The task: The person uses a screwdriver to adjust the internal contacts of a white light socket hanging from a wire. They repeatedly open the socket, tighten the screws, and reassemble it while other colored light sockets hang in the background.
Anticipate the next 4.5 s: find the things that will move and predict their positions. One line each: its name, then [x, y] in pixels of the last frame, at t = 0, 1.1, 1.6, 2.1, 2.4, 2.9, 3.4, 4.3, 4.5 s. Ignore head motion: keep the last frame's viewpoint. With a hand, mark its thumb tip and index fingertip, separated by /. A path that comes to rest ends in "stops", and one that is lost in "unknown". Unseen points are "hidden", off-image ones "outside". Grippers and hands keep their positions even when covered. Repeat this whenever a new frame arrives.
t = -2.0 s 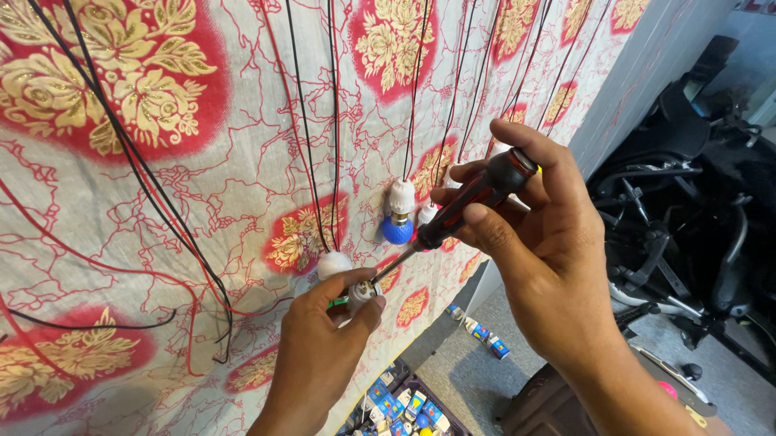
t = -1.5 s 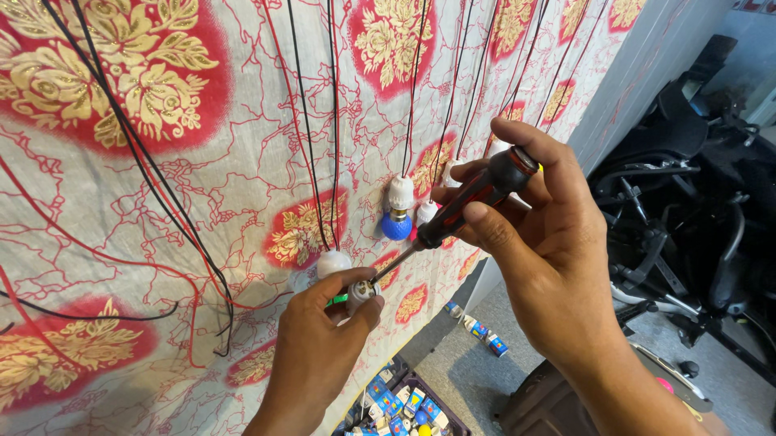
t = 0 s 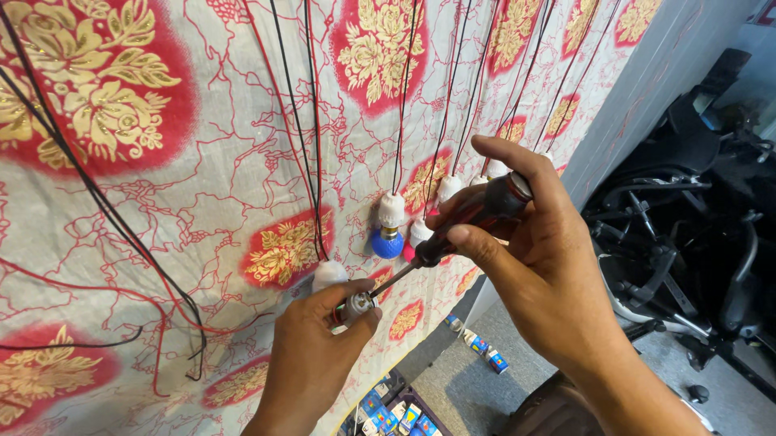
black and red screwdriver: [458, 226] [483, 194] [480, 179] [487, 190] [491, 196] [490, 204] [489, 211] [501, 207] [501, 211]
white light socket: [355, 306] [375, 282] [371, 273] [380, 276] [383, 283] [390, 286] [389, 295] [381, 292] [381, 293]
left hand: [378, 313]/[368, 285] [395, 287]/[384, 263] [390, 279]/[382, 254] [400, 283]/[387, 261] [404, 289]/[393, 269] [411, 290]/[400, 270] [410, 300]/[397, 272] [399, 301]/[391, 275] [399, 301]/[389, 276]
right hand: [452, 236]/[472, 142] [490, 194]/[498, 121] [489, 185]/[499, 101] [495, 197]/[508, 111] [503, 200]/[512, 120] [490, 196]/[509, 128] [497, 202]/[505, 134] [517, 202]/[523, 132] [533, 205]/[527, 135]

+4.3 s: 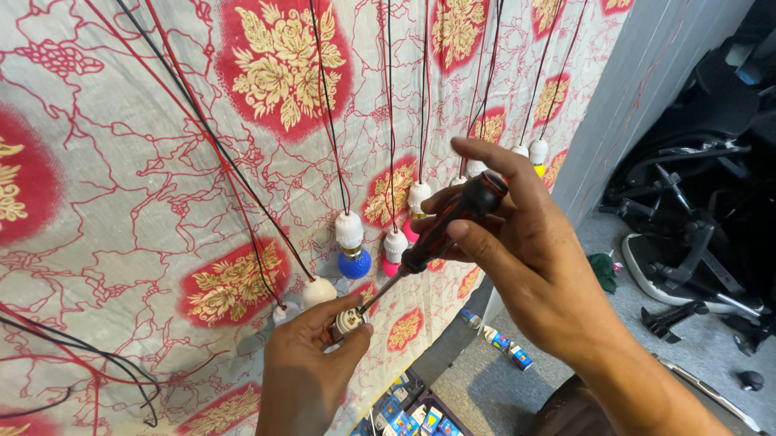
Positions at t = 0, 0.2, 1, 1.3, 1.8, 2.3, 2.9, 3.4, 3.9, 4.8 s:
black and red screwdriver: [439, 235] [438, 240] [443, 248] [445, 249] [441, 248] [440, 246] [437, 250] [436, 257] [419, 252] [422, 332]
white light socket: [347, 322] [348, 323] [350, 326] [349, 324] [346, 327] [343, 326] [341, 324] [342, 324] [337, 324] [330, 354]
left hand: [366, 330]/[359, 301] [366, 330]/[357, 302] [370, 337]/[360, 307] [368, 333]/[361, 303] [365, 336]/[355, 309] [365, 335]/[355, 305] [362, 331]/[353, 304] [363, 331]/[356, 306] [354, 332]/[348, 304] [347, 368]/[346, 327]
right hand: [455, 228]/[457, 145] [472, 231]/[461, 149] [450, 246]/[462, 139] [453, 246]/[463, 157] [447, 252]/[463, 148] [447, 251]/[459, 154] [451, 253]/[454, 159] [435, 258]/[457, 159] [424, 238]/[441, 153] [444, 267]/[435, 237]

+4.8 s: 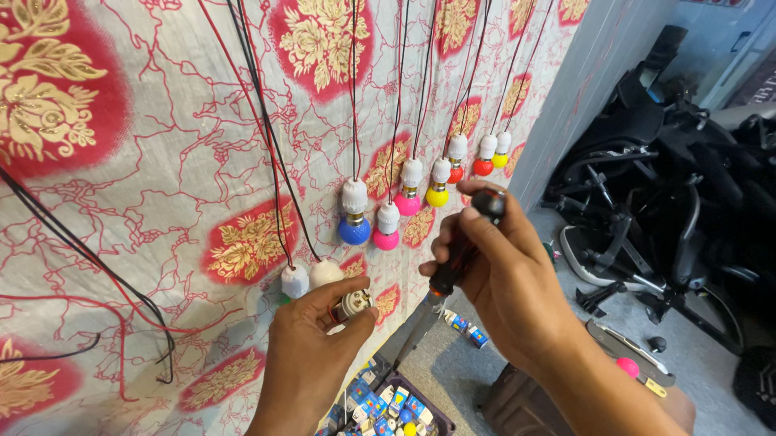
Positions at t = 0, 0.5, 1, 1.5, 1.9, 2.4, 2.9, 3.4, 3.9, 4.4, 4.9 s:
black and red screwdriver: [451, 269] [438, 353] [438, 365] [434, 363] [437, 365] [439, 369] [443, 375] [451, 373] [452, 365] [447, 358] [447, 356]
white light socket: [353, 304] [362, 313] [361, 316] [367, 310] [372, 309] [378, 311] [379, 317] [391, 311] [394, 301] [386, 300] [382, 306]
left hand: [371, 314]/[365, 281] [381, 323]/[379, 296] [379, 330]/[378, 291] [383, 319]/[389, 282] [379, 322]/[382, 284] [358, 311]/[367, 301] [357, 313]/[365, 300] [367, 318]/[367, 295] [371, 309]/[373, 291] [371, 303]/[371, 288] [365, 302]/[365, 288]
right hand: [473, 211]/[461, 191] [393, 292]/[387, 294] [383, 310]/[374, 297] [386, 308]/[376, 303] [388, 309]/[379, 301] [390, 308]/[378, 300] [393, 311]/[382, 306] [403, 308]/[392, 300] [408, 300]/[397, 291] [401, 296]/[389, 288] [396, 297]/[381, 294]

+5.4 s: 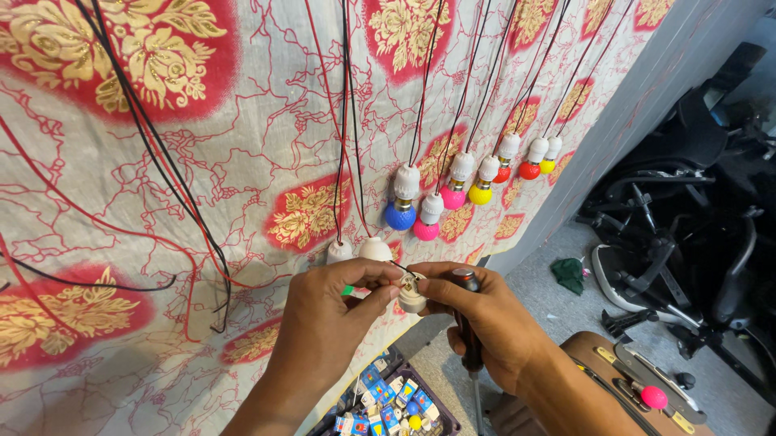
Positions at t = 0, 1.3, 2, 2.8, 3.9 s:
black and red screwdriver: [470, 346] [472, 347] [474, 353] [475, 333] [475, 299]
white light socket: [411, 293] [411, 296] [411, 302] [413, 286] [414, 261]
left hand: [394, 290]/[398, 277] [393, 291]/[393, 280] [401, 295]/[401, 283] [401, 274]/[402, 266] [399, 243]/[393, 243]
right hand: [426, 284]/[410, 279] [426, 287]/[407, 281] [428, 294]/[409, 289] [427, 281]/[409, 276] [427, 254]/[409, 251]

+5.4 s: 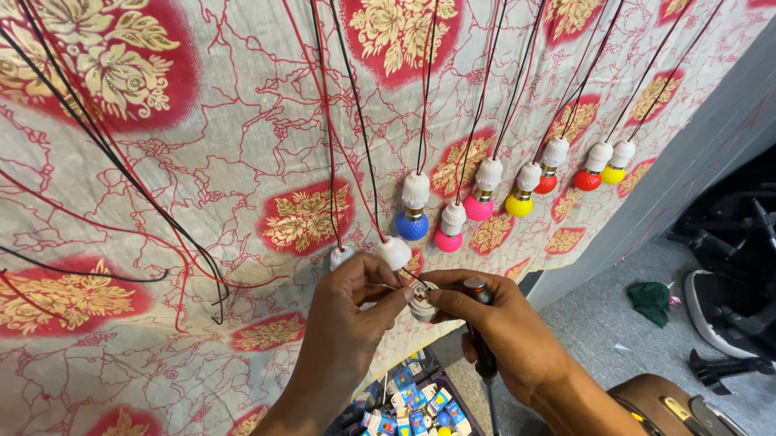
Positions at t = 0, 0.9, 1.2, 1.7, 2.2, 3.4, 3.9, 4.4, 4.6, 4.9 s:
black and red screwdriver: [484, 356] [486, 347] [486, 345] [493, 347] [493, 350] [497, 346] [488, 346] [466, 348] [456, 353] [451, 357]
white light socket: [422, 300] [428, 286] [430, 284] [433, 286] [433, 287] [439, 289] [433, 290] [408, 293] [400, 299] [384, 299]
left hand: [417, 286]/[399, 287] [436, 285]/[419, 276] [423, 288]/[421, 268] [430, 296]/[422, 271] [436, 296]/[433, 284] [427, 287]/[428, 279] [422, 283]/[419, 275] [389, 281]/[387, 267] [384, 289]/[404, 286] [363, 284]/[385, 285]
right hand: [438, 295]/[422, 287] [438, 288]/[427, 271] [444, 282]/[432, 270] [449, 286]/[437, 272] [444, 294]/[438, 276] [456, 280]/[443, 276] [442, 279]/[433, 274] [420, 283]/[410, 277] [406, 287]/[396, 281] [408, 288]/[395, 282]

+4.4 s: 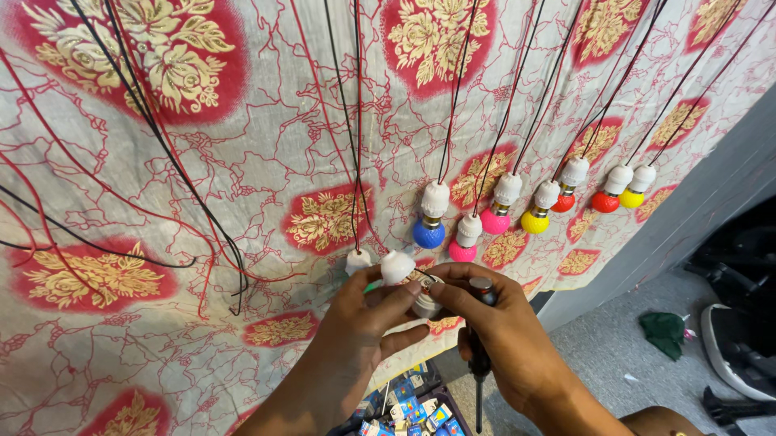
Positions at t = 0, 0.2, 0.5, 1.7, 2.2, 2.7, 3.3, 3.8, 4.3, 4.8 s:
black and red screwdriver: [480, 356] [470, 360] [465, 364] [435, 328] [411, 314] [410, 305] [423, 295] [433, 324] [420, 339] [424, 376]
white light socket: [426, 298] [417, 303] [401, 302] [362, 314] [353, 319] [356, 317] [359, 314] [365, 322] [358, 316] [365, 313]
left hand: [407, 284]/[405, 272] [403, 292]/[421, 291] [383, 286]/[403, 288] [350, 299]/[371, 308] [344, 304]/[363, 315] [348, 303]/[371, 311] [348, 295]/[369, 309] [351, 305]/[377, 311] [351, 300]/[374, 306] [353, 298]/[374, 304]
right hand: [438, 289]/[427, 282] [425, 292]/[413, 285] [426, 293]/[413, 287] [386, 309]/[382, 307] [378, 326]/[381, 314] [375, 315]/[392, 319] [381, 306]/[385, 312] [384, 308]/[390, 315] [370, 318]/[367, 303] [387, 300]/[390, 308]

